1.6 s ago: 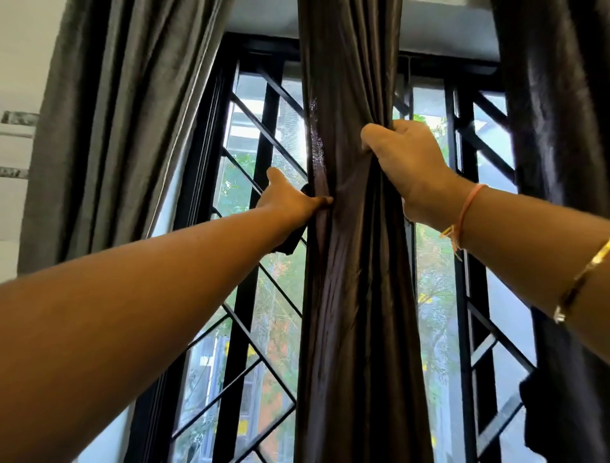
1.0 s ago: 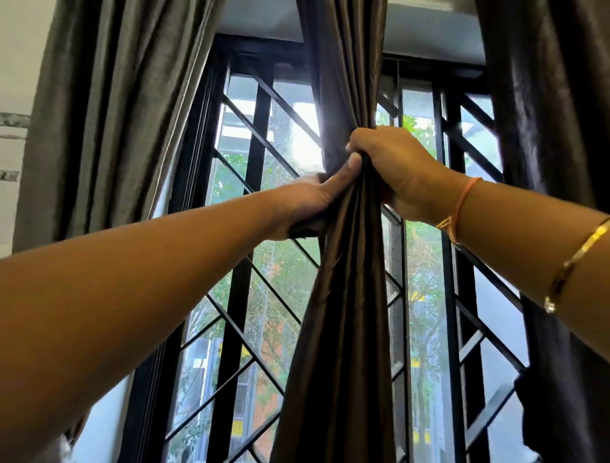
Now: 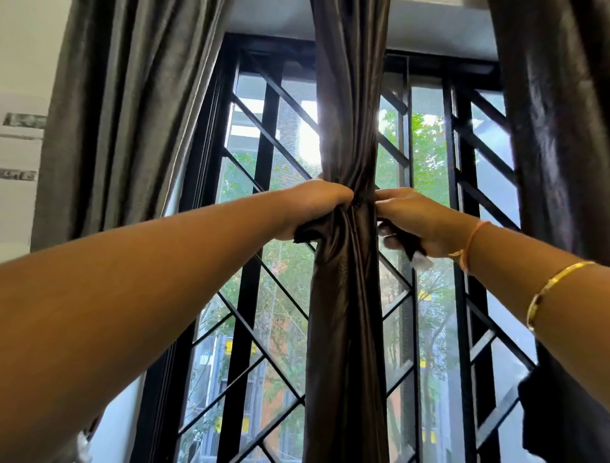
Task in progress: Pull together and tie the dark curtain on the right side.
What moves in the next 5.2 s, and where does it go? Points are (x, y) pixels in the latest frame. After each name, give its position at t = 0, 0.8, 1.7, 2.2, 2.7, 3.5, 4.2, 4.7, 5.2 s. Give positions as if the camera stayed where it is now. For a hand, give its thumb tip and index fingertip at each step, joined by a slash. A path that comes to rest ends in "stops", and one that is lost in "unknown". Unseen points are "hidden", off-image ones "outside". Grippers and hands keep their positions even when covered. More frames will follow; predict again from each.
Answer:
dark brown curtain: (348, 220) (339, 226) (334, 216) (336, 220) (338, 221) (337, 215) (352, 208) (342, 204) (337, 216)
dark fabric tieback: (367, 205) (338, 210) (336, 176) (342, 190) (348, 181) (345, 168) (354, 162) (343, 161) (339, 183)
left hand: (343, 203)/(350, 209) (327, 180)/(316, 209) (322, 185)/(316, 181) (350, 188)/(344, 205) (348, 196)/(342, 186) (343, 171)/(338, 136) (318, 167)/(325, 146) (288, 166)/(289, 166) (316, 196)/(312, 183)
right hand: (358, 212)/(352, 213) (335, 167)/(331, 197) (343, 167)/(338, 171) (359, 179)/(352, 184) (377, 175)/(349, 162) (344, 162)/(339, 158) (392, 153)/(397, 153) (390, 153)/(393, 150) (383, 180)/(386, 171)

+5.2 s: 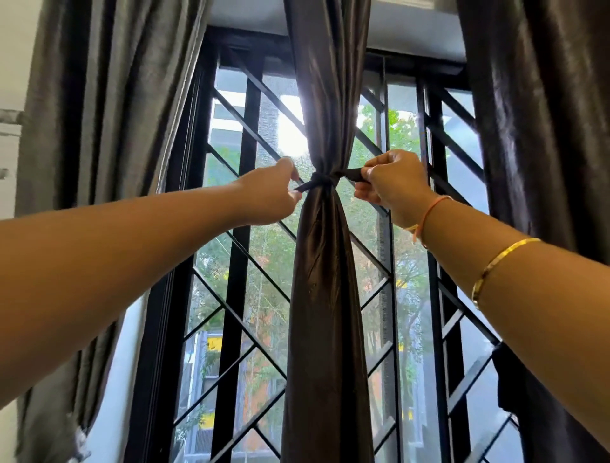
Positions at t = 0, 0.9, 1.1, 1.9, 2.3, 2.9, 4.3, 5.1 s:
dark brown curtain: (322, 210) (409, 132) stops
dark fabric tieback: (324, 179) hidden hidden hidden (366, 169) stops
dark brown curtain: (548, 186) (548, 186) (548, 186) outside (578, 154) (528, 161) outside outside
left hand: (304, 192)/(299, 180) (368, 205)/(366, 195) (414, 181)/(399, 176) (494, 178)/(491, 152) (367, 138)/(356, 111) (353, 147)/(351, 109) (517, 160)/(498, 152) (513, 135)/(513, 79)
right hand: (365, 177)/(367, 168) (524, 169)/(503, 169) (598, 159)/(572, 157) (582, 205)/(581, 162) (487, 171)/(491, 143) (408, 159)/(400, 145) (465, 125)/(482, 126) (586, 140)/outside

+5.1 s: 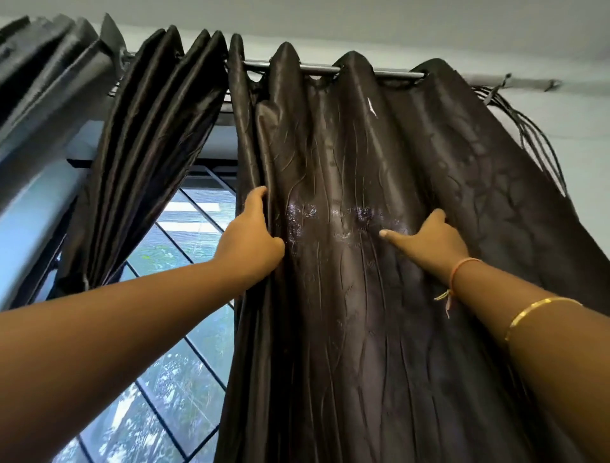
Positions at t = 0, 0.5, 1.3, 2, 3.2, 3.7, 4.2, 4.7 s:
dark brown curtain: (381, 258) (369, 258) (233, 274) (277, 296) (324, 271) (283, 265) (187, 262) (235, 291)
left hand: (277, 235)/(264, 183) (262, 250)/(252, 236) (152, 243)/(163, 190) (234, 275)/(238, 269) (242, 263)/(236, 248) (232, 263)/(223, 248) (183, 263)/(166, 200) (245, 281)/(247, 274)
right hand: (382, 230)/(430, 222) (388, 240)/(391, 244) (199, 222)/(196, 229) (253, 250)/(255, 245) (374, 227)/(430, 213) (330, 210)/(331, 219) (228, 202)/(231, 207) (255, 257)/(260, 262)

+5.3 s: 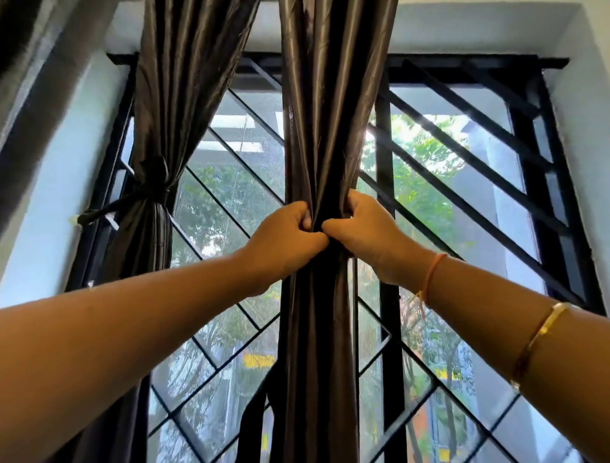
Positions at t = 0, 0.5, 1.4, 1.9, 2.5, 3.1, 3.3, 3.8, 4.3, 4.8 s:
dark brown curtain: (322, 224) (329, 285) (326, 334) (322, 338) (316, 346) (321, 348) (322, 351) (318, 356) (319, 362) (320, 369)
left hand: (324, 238)/(314, 237) (335, 325)/(315, 303) (303, 377)/(308, 349) (291, 375)/(290, 395) (310, 384)/(301, 394) (297, 409)/(287, 340) (307, 412)/(319, 368) (307, 430)/(308, 360) (320, 440)/(326, 370) (309, 439)/(328, 372)
right hand: (321, 226)/(316, 210) (335, 317)/(334, 294) (347, 358)/(345, 342) (343, 359)/(341, 342) (321, 371)/(348, 310) (319, 369)/(329, 386) (307, 399)/(307, 398) (306, 409)/(306, 414) (304, 409)/(297, 416) (332, 402)/(330, 379)

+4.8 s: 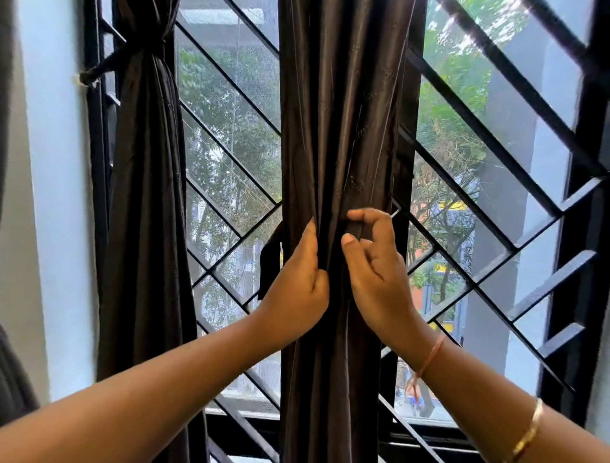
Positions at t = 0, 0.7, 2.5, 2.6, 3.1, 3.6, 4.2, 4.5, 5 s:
dark brown curtain: (334, 210) (335, 211) (337, 215) (342, 211) (351, 213) (353, 214) (359, 214) (364, 213) (367, 209)
dark fabric tieback: (271, 256) (271, 256) (271, 256) (271, 256) (271, 256) (380, 315) (274, 277) (245, 267) (439, 243)
left hand: (324, 264)/(342, 210) (321, 264)/(322, 210) (322, 244)/(318, 254) (324, 245)/(313, 261) (333, 248)/(347, 246) (327, 250)/(333, 251) (325, 246)/(346, 225) (311, 246)/(314, 244) (313, 240)/(309, 251)
right hand: (344, 235)/(343, 217) (331, 244)/(316, 234) (364, 251)/(337, 238) (390, 235)/(376, 221) (333, 221)/(316, 224) (314, 266)/(352, 272) (365, 247)/(380, 262) (379, 244)/(374, 263) (436, 200)/(440, 232)

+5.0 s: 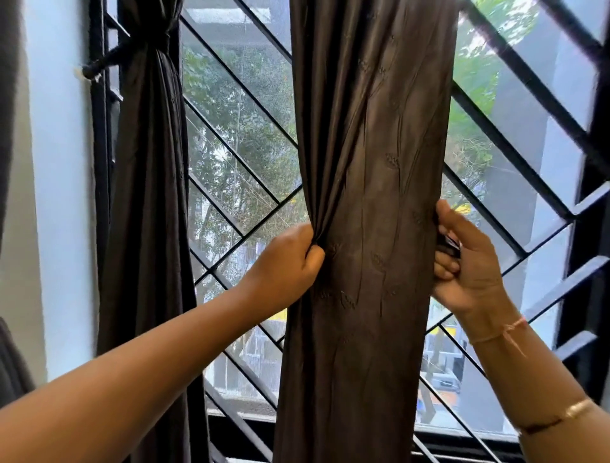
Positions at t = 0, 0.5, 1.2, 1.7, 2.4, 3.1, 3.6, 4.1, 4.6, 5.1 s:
dark brown curtain: (372, 210) (346, 214) (340, 215) (338, 218) (367, 207) (370, 208) (366, 204) (369, 197) (359, 189) (344, 192)
dark fabric tieback: (448, 246) (358, 267) (332, 263) (327, 263) (362, 270) (365, 263) (355, 247) (368, 238) (369, 226) (343, 233)
left hand: (315, 241)/(311, 252) (315, 240)/(314, 244) (333, 239)/(327, 252) (340, 246)/(316, 270) (375, 244)/(377, 262) (379, 260)/(392, 249) (388, 280)/(379, 277) (378, 267)/(375, 243) (356, 225)/(363, 218) (348, 222)/(339, 228)
right hand: (444, 201)/(448, 234) (397, 241)/(350, 248) (310, 276)/(327, 281) (325, 257)/(344, 276) (359, 217)/(375, 228) (359, 220)/(400, 272) (350, 239)/(363, 255) (378, 218)/(377, 229) (368, 221)/(377, 228) (344, 259)/(353, 254)

